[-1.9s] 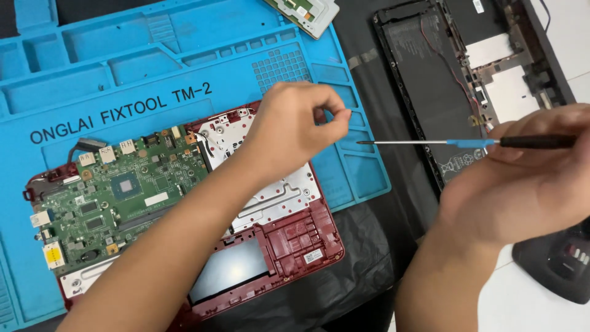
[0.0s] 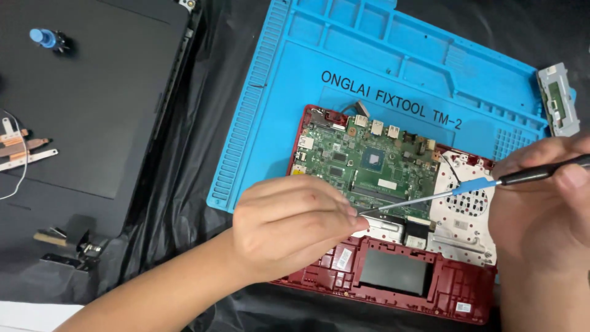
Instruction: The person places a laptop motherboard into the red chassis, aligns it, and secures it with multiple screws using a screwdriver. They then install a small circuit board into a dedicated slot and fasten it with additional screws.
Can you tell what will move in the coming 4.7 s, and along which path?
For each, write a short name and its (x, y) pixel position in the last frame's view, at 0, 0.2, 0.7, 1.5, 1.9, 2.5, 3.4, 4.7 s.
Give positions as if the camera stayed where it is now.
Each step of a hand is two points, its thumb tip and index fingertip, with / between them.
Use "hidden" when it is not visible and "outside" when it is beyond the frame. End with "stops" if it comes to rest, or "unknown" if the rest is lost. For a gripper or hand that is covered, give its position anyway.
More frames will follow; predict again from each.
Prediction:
black-handled screwdriver with blue tape: hidden hidden hidden (486, 190) (470, 177) (388, 80) (394, 79) (387, 83)
tiny dark screw: (359, 214) (358, 217) (356, 223) (358, 214) (344, 181) (321, 124) (328, 122) (323, 125)
left hand: (363, 229)/(354, 223) (363, 230)/(352, 223) (360, 230)/(349, 223) (357, 221)/(347, 219) (369, 238)/(363, 218) (294, 177)/(303, 150) (291, 183)/(309, 136) (290, 183)/(318, 122)

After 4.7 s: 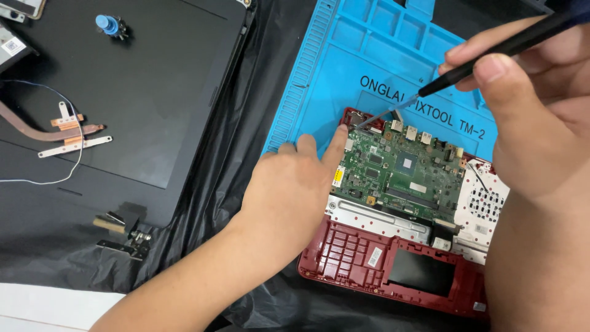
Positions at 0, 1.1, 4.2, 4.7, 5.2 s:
black-handled screwdriver with blue tape: (422, 92) (443, 90) hidden hidden (449, 93)
tiny dark screw: (354, 129) (343, 138) (337, 154) (338, 150) (348, 136)
left hand: (308, 185)/(340, 126) (346, 159)/(327, 146) (358, 156)/(332, 162) (358, 153)/(335, 156) (329, 153)/(331, 148)
right hand: (487, 65)/(466, 64) (532, 67)/(501, 66) unknown

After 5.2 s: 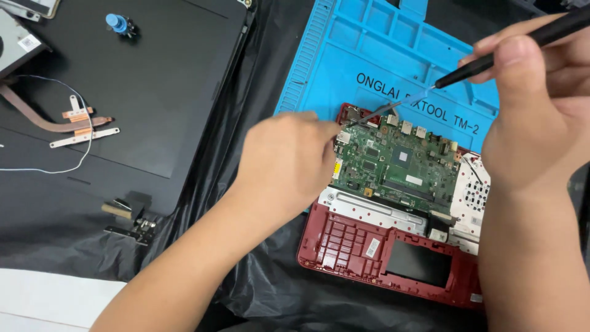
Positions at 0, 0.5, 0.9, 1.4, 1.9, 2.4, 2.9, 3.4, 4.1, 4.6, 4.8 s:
black-handled screwdriver with blue tape: (439, 84) (418, 82) (416, 81) (392, 75) (390, 79) (395, 81) (390, 84) (387, 82) (381, 83) (582, 179) (588, 212)
left hand: (326, 144)/(328, 140) (323, 149)/(325, 144) (327, 151)/(323, 142) (327, 147)/(322, 140) (330, 147)/(323, 135) (329, 148)/(330, 120) (330, 149)/(329, 121) (331, 149)/(330, 120) (332, 148)/(328, 122) (341, 147)/(338, 125) (342, 144)/(331, 135)
right hand: (517, 56)/(499, 62) (482, 54)/(479, 57) (469, 65)/(490, 46) (453, 52)/outside (454, 50)/(478, 5) (438, 39)/outside (434, 25)/outside (436, 38)/outside (428, 50)/(427, 4) outside unknown

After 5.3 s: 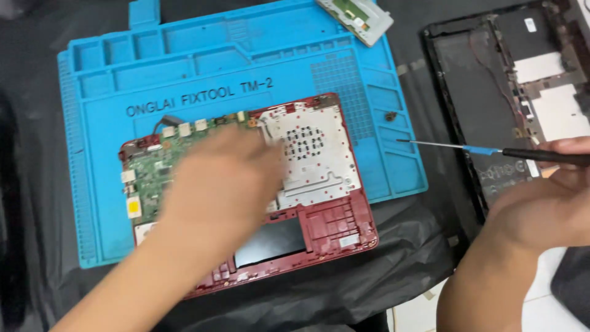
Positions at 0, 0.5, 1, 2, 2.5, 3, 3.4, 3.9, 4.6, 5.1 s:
black-handled screwdriver with blue tape: (505, 152) (507, 165) (515, 174) (504, 177) (504, 177) (518, 174) (548, 158) (532, 145) (524, 137) (523, 136)
left hand: (272, 177)/(268, 172) (398, 114)/(393, 115) (389, 120)/(395, 117) (380, 122)/(386, 122) (390, 118)/(383, 118) (395, 112)/(389, 112) (398, 102)/(392, 107) (392, 109)/(391, 115) (393, 103)/(391, 112) (395, 105)/(393, 113)
right hand: outside/(558, 159) outside/(569, 175) outside/(574, 185) (583, 174)/outside (586, 173)/(567, 164) outside/(564, 169) outside/(583, 161) outside/(581, 151) (589, 157)/(569, 145) (589, 149)/(572, 143)

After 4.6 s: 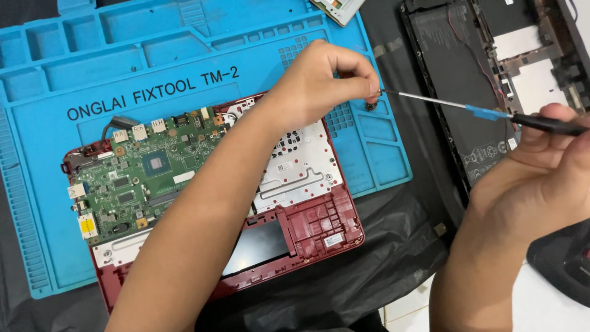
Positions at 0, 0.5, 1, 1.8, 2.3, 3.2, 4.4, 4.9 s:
black-handled screwdriver with blue tape: (515, 118) (515, 118) (526, 123) (266, 109) (32, 97) (19, 99) (16, 118) outside
tiny dark screw: (381, 91) (383, 92) (390, 100) (200, 137) (55, 166) (47, 167) (37, 171) (15, 181)
left hand: (372, 87)/(372, 97) (375, 89)/(374, 98) (386, 97)/(392, 98) (202, 243)/(181, 184) (209, 250)/(188, 187) (204, 247)/(182, 184) stops
right hand: (585, 139)/(562, 125) (586, 132)/(568, 125) outside/(570, 141) unknown

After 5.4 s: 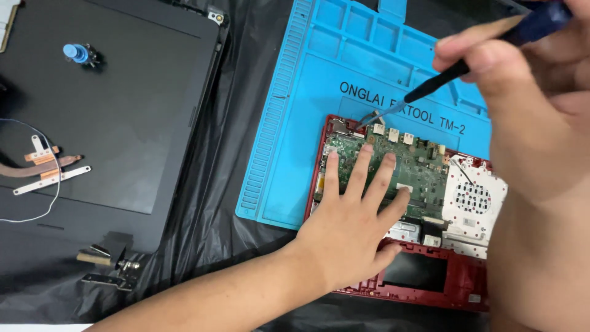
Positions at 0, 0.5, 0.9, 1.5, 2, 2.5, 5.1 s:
black-handled screwdriver with blue tape: (407, 98) (407, 100) (410, 94) outside outside outside outside
left hand: (397, 250)/(403, 189) (397, 250)/(403, 189) (399, 250)/(404, 188) (398, 249)/(406, 189) (423, 227)/(425, 184) (547, 217)/(548, 215) (586, 197)/outside
right hand: (483, 58)/(517, 2) (475, 83)/(516, 26) (474, 71)/(525, 2) outside outside outside outside

